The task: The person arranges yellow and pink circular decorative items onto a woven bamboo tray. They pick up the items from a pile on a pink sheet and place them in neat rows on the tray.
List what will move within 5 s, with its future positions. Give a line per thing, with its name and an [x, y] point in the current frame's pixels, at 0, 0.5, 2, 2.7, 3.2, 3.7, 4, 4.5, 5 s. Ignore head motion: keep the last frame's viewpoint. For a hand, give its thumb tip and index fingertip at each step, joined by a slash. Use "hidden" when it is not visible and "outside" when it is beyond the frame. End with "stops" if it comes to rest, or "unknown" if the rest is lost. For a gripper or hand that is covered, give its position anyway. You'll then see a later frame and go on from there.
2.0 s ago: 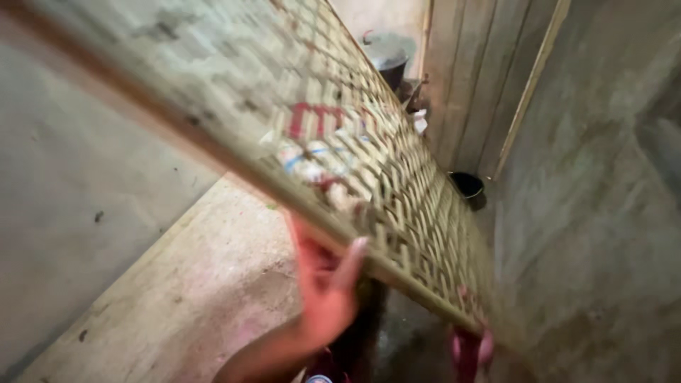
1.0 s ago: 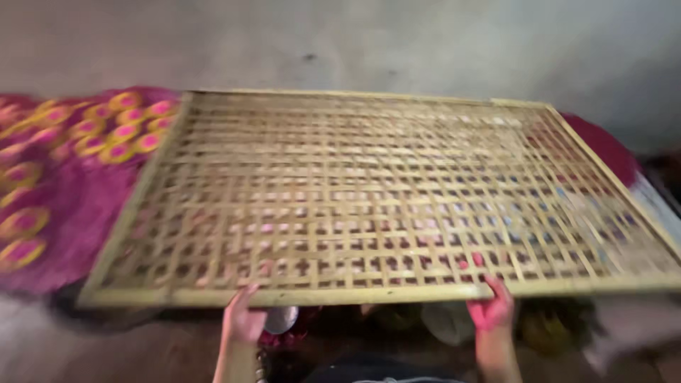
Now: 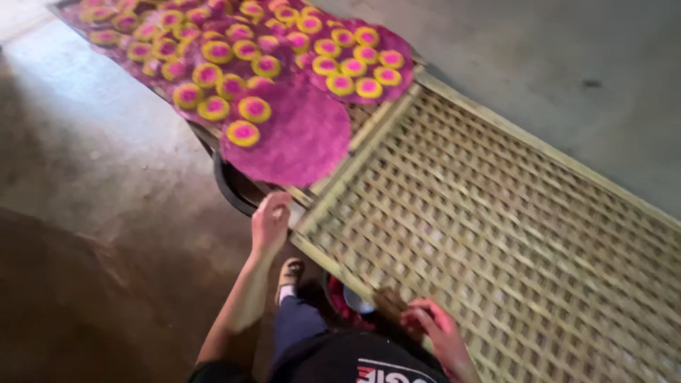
round pink sheet: [289, 135] [298, 121] [372, 82] [367, 111] [380, 133] [521, 227] stops
round pink sheet: [223, 80] [223, 80] [223, 80] [223, 80] [223, 80] [223, 80] [247, 80] [254, 89] [259, 80]
yellow and pink disc: [253, 109] [261, 90] [431, 90] stops
yellow and pink disc: [243, 133] [243, 133] [344, 101] [450, 106] stops
yellow and pink disc: hidden [280, 67] [280, 67] [280, 67] [280, 67] [280, 67] [280, 67] [280, 67] [286, 55]
yellow and pink disc: hidden hidden [273, 84] [273, 84] [273, 84] [273, 84] [273, 84] [273, 84] [289, 63]
yellow and pink disc: hidden [233, 51] [233, 51] [233, 51] [233, 51] [233, 51] [233, 51] [233, 51] [242, 65]
yellow and pink disc: hidden hidden [258, 101] [258, 101] [258, 101] [258, 101] [258, 101] [258, 101] [278, 80]
yellow and pink disc: hidden [228, 103] [228, 103] [228, 103] [228, 103] [228, 103] [228, 103] [228, 103] [253, 86]
yellow and pink disc: hidden [204, 90] [204, 90] [204, 90] [204, 90] [204, 90] [204, 90] [204, 90] [231, 86]
left hand: [286, 210]/[286, 199] [263, 136]/[253, 130] [335, 89]/[336, 91] [312, 114]/[313, 111] [366, 113]/[367, 109] [291, 151]/[293, 146] [214, 108]/[204, 97] [201, 97]/[199, 98] [205, 65]/[206, 61]
right hand: [420, 312]/[411, 309] [285, 129]/[288, 121] [394, 101]/[390, 101] [452, 107]/[459, 104] [378, 130]/[397, 114] [465, 188]/[480, 189] [433, 163]/[443, 158] [293, 66]/[300, 61] [313, 63]/[322, 59]

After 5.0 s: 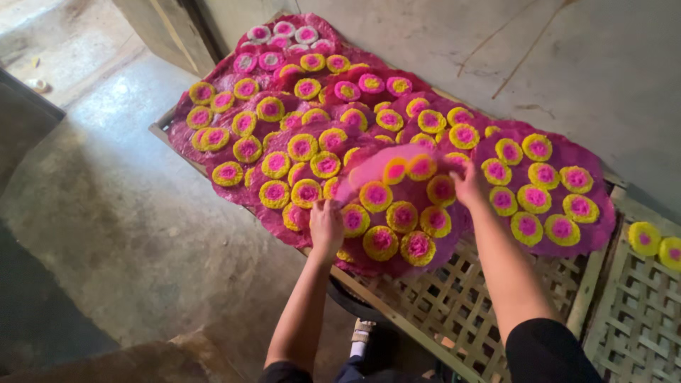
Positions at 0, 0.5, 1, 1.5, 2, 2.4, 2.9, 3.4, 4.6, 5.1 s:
round pink sheet: [396, 211] [402, 207] [477, 260] [521, 274] stops
yellow and pink disc: [396, 170] [424, 161] [518, 225] [540, 223] [626, 238] [668, 239] outside stops
yellow and pink disc: [421, 167] [436, 182] [504, 236] [503, 236] [503, 236] [537, 239] [584, 269] [624, 267] outside outside
yellow and pink disc: [441, 190] [437, 218] [522, 272] [536, 283] [539, 290] [539, 290] [539, 290] [551, 298] outside outside
yellow and pink disc: [376, 196] [390, 165] [463, 234] [470, 233] [470, 233] [470, 233] [470, 233] [470, 233] [627, 329] outside
yellow and pink disc: [434, 221] [424, 248] [511, 301] [537, 308] [537, 308] [537, 308] [537, 308] [537, 308] [537, 308] [554, 324]
yellow and pink disc: [401, 216] [405, 215] [473, 270] [482, 271] stops
yellow and pink disc: [417, 248] [388, 244] [482, 312] [512, 319] stops
yellow and pink disc: [381, 243] [359, 220] [433, 273] stops
yellow and pink disc: [353, 220] [379, 196] [431, 236] stops
left hand: [336, 210]/[335, 203] [345, 197]/[344, 201] [410, 191]/[408, 189] [518, 222]/[511, 210] [531, 251]/[533, 226] [559, 240]/[541, 221] [570, 280]/[566, 255] [533, 290]/[526, 279] [565, 326]/[552, 297] [515, 314]/[511, 297]
right hand: [453, 170]/[463, 163] [455, 171]/[456, 172] [552, 279]/[548, 268] [568, 288]/[559, 280] [607, 235]/[610, 227] [626, 236]/[651, 228] [597, 268]/[593, 259] [614, 265]/[634, 261] [578, 317]/[562, 303] [621, 331]/[647, 321]

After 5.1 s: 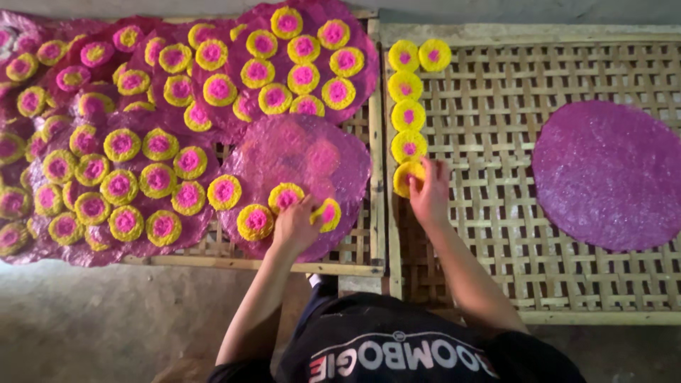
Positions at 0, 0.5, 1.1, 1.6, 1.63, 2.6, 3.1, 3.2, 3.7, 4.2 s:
yellow and pink disc: [409, 179] [437, 181] stops
yellow and pink disc: [327, 215] [408, 213] [443, 213] stops
yellow and pink disc: [286, 199] [293, 196] [392, 241] [425, 249] [426, 249] [424, 240] [433, 250] [426, 249] [390, 246] [390, 246]
yellow and pink disc: [288, 232] [288, 232] [288, 232] [301, 243] [301, 245] [421, 280] [384, 277] stops
yellow and pink disc: [255, 221] [255, 221] [255, 221] [255, 221] [255, 221] [255, 221] [255, 221] [268, 218] [385, 145] [416, 77]
yellow and pink disc: [225, 191] [225, 191] [225, 191] [225, 191] [225, 191] [225, 191] [225, 191] [225, 191] [225, 191] [199, 168]
left hand: [321, 216]/[315, 202] [290, 201]/[283, 182] [373, 250]/[368, 225] [293, 240]/[290, 226] [295, 241]/[290, 228] [417, 279]/[416, 262] [267, 217]/[245, 202] [267, 220]/[248, 208] [278, 194]/[249, 174] [196, 171]/[191, 161]
right hand: [411, 177]/[422, 158] [412, 216]/[411, 206] [415, 237]/[407, 226] [431, 246]/[435, 229] [432, 246]/[437, 228] [438, 274]/[441, 261] [437, 249]/[436, 242] [414, 242]/[411, 236] [400, 142]/[397, 129] [421, 72]/[431, 60]

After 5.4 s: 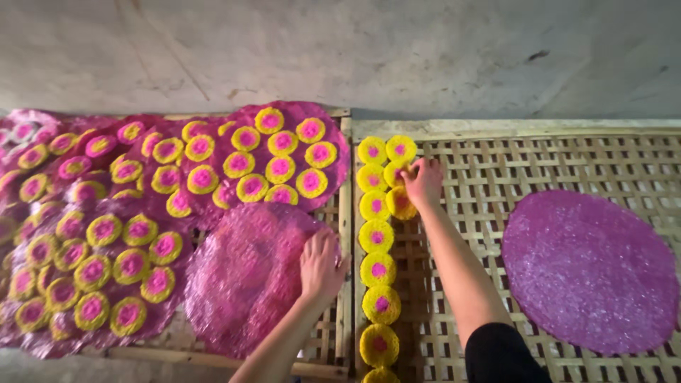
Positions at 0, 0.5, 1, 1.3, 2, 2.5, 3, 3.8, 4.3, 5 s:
round pink sheet: [263, 279] [271, 285] [277, 296] [359, 271] [585, 268] stops
yellow and pink disc: hidden hidden hidden hidden [284, 253] [406, 234] [417, 229] [423, 229] stops
yellow and pink disc: hidden hidden hidden [259, 235] [259, 235] [261, 226] [280, 224] [420, 250] [434, 265] [434, 265]
yellow and pink disc: hidden hidden hidden [293, 277] [293, 277] [293, 277] [293, 277] [293, 277] [401, 300] [438, 301]
yellow and pink disc: hidden hidden hidden [284, 313] [284, 313] [284, 313] [284, 313] [284, 313] [284, 313] [306, 329]
left hand: [347, 259]/[335, 233] [314, 288]/[310, 281] [319, 293]/[319, 287] [374, 326]/[360, 303] [290, 246]/[281, 242] [290, 216]/[278, 204] [276, 222]/[271, 213] [294, 270]/[288, 254] [401, 325]/[386, 300] [320, 336]/[312, 327]
right hand: [404, 173]/[416, 167] [406, 170]/[414, 164] [360, 205]/[363, 201] [399, 231]/[400, 219] [494, 272]/[492, 263] [411, 226]/[416, 219] [417, 224]/[428, 210] [424, 249]/[429, 235] [422, 294]/[410, 288] [439, 306]/[443, 288]

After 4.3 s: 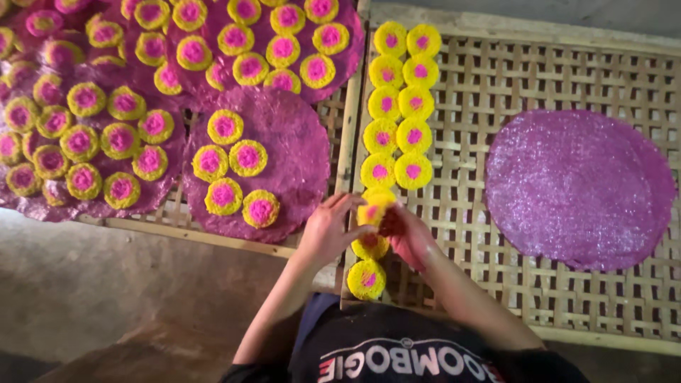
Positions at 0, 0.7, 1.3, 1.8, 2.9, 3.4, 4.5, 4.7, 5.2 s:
yellow and pink disc: [376, 209] [410, 213] stops
yellow and pink disc: [260, 209] [280, 223] [410, 266] [410, 249] [387, 231] stops
yellow and pink disc: [248, 159] [248, 159] [248, 159] [248, 159] [416, 279] [403, 271] stops
yellow and pink disc: [223, 196] [223, 196] [223, 196] [223, 196] [223, 196] [223, 210] [400, 292] [404, 297] [388, 294]
left hand: [369, 229]/[359, 204] [290, 230]/[284, 221] [400, 261]/[400, 244] [389, 242]/[385, 228] [235, 214]/[214, 197] [212, 216]/[203, 208] [396, 264]/[391, 255] stops
right hand: [397, 205]/[386, 199] [410, 217]/[418, 201] [417, 254]/[418, 241] [418, 246]/[422, 227] [418, 274]/[415, 258] [410, 264]/[421, 247] [405, 306]/[407, 280] [412, 309]/[415, 279] [415, 270]/[426, 256]

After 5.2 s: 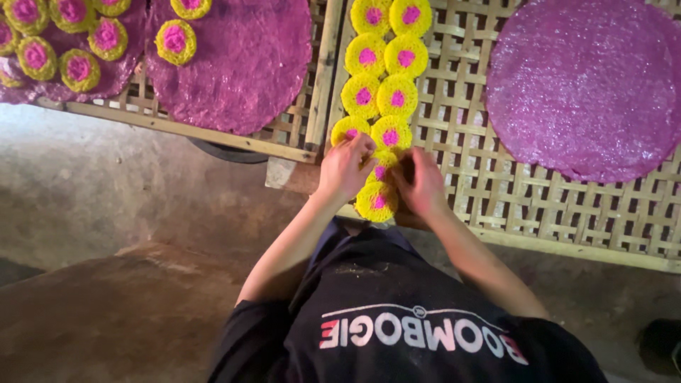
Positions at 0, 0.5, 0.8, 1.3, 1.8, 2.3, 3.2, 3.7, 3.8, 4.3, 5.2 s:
round pink sheet: [229, 51] [229, 51] [229, 51] [229, 51] [229, 51] [229, 51] [229, 51] [223, 33] [245, 47] [535, 61] [541, 105]
yellow and pink disc: [397, 98] [370, 141] [368, 91] stops
yellow and pink disc: [382, 167] [371, 165] [365, 163] [354, 161] stops
yellow and pink disc: [176, 41] [176, 41] [172, 34] [293, 16] outside outside outside stops
yellow and pink disc: [190, 4] [190, 4] [190, 4] [190, 4] outside outside outside outside stops
left hand: [375, 162]/[368, 149] [294, 146]/[295, 128] [181, 43]/[160, 33] [295, 46]/[283, 24] outside outside [285, 34]/[259, 7] [269, 21]/[266, 16] [281, 34]/[280, 30] [258, 125]/[246, 108] [275, 128]/[267, 110]
right hand: [391, 170]/[404, 157] [374, 153]/[375, 139] [319, 122]/[316, 106] [318, 17]/[309, 19] outside outside outside [290, 15]/outside [290, 16]/[303, 6] [587, 78]/[608, 65] [629, 112]/[657, 113]

